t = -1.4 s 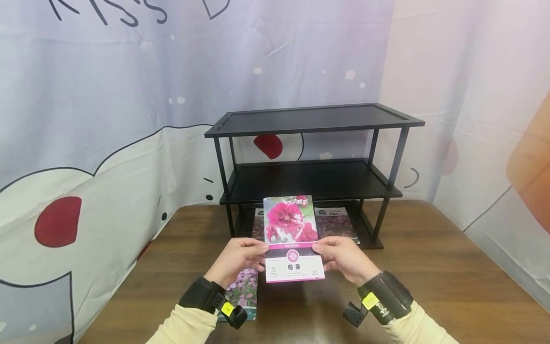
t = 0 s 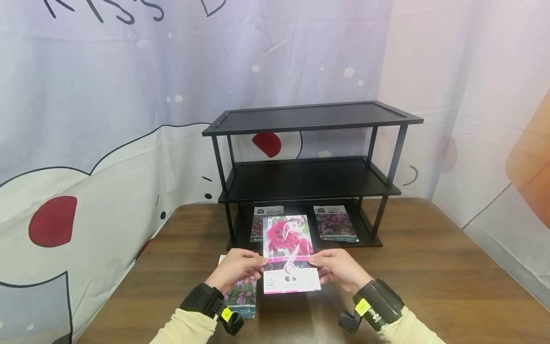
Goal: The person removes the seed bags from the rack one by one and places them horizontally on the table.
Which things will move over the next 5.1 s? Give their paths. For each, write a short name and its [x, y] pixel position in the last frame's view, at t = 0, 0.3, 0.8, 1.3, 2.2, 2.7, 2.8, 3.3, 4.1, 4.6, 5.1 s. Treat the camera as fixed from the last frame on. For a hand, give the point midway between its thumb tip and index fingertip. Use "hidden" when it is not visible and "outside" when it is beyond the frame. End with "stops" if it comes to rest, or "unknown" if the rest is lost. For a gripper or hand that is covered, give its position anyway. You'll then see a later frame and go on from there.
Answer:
magenta hollyhock seed bag: [289, 254] [287, 260] [287, 273] [284, 279] [284, 281] stops
left hand: [268, 266] [267, 272] [267, 283] [265, 290] [263, 293] [261, 294] [261, 293] [254, 246] [253, 230] [257, 235] unknown
right hand: [309, 266] [308, 271] [307, 284] [305, 291] [305, 293] [305, 291] [306, 291] [301, 253] [285, 227] [285, 231] unknown

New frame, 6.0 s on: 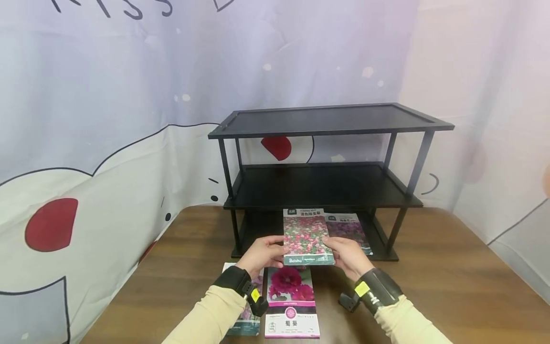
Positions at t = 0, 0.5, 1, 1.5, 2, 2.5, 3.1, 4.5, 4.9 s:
red and pink mixed flower seed bag: [307, 237] [316, 240] [325, 244] [333, 247] [340, 252] [346, 255] [350, 260] [347, 283] [346, 289]
left hand: [289, 245] [300, 257] [308, 263] [315, 268] [324, 274] [329, 279] [333, 281] [330, 305] [325, 309]
right hand: [324, 241] [337, 254] [348, 263] [357, 270] [367, 277] [373, 281] [378, 285] [375, 303] [374, 312]

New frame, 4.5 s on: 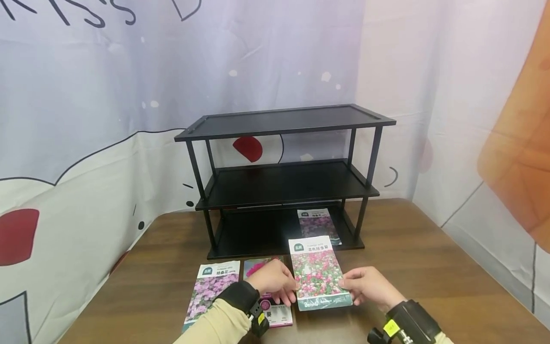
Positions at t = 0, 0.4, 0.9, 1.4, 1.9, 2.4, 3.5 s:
red and pink mixed flower seed bag: [317, 272] [316, 277] [314, 280] [316, 285] [316, 288] stops
left hand: [300, 293] [295, 297] [292, 300] [294, 303] stops
right hand: [340, 287] [339, 295] [340, 298] stops

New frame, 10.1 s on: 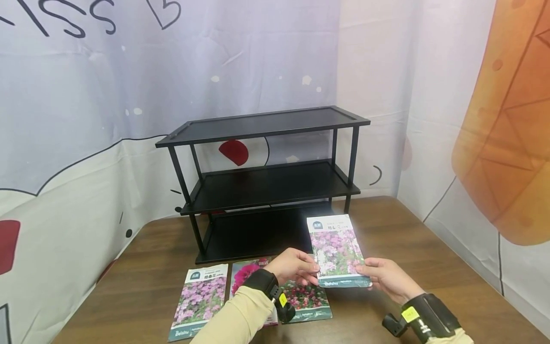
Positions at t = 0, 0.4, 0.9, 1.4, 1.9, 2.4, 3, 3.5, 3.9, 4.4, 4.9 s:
purple cosmos seed bag: [337, 250] [339, 252] [342, 255] [344, 260] [346, 263] [347, 269] [347, 273] [348, 275] stops
left hand: [322, 273] [324, 275] [327, 278] [331, 282] [333, 287] [334, 292] [333, 297] [333, 299] [335, 300] [332, 301] [330, 301]
right hand: [358, 272] [361, 273] [365, 277] [368, 280] [369, 282] [370, 288] [371, 291] stops

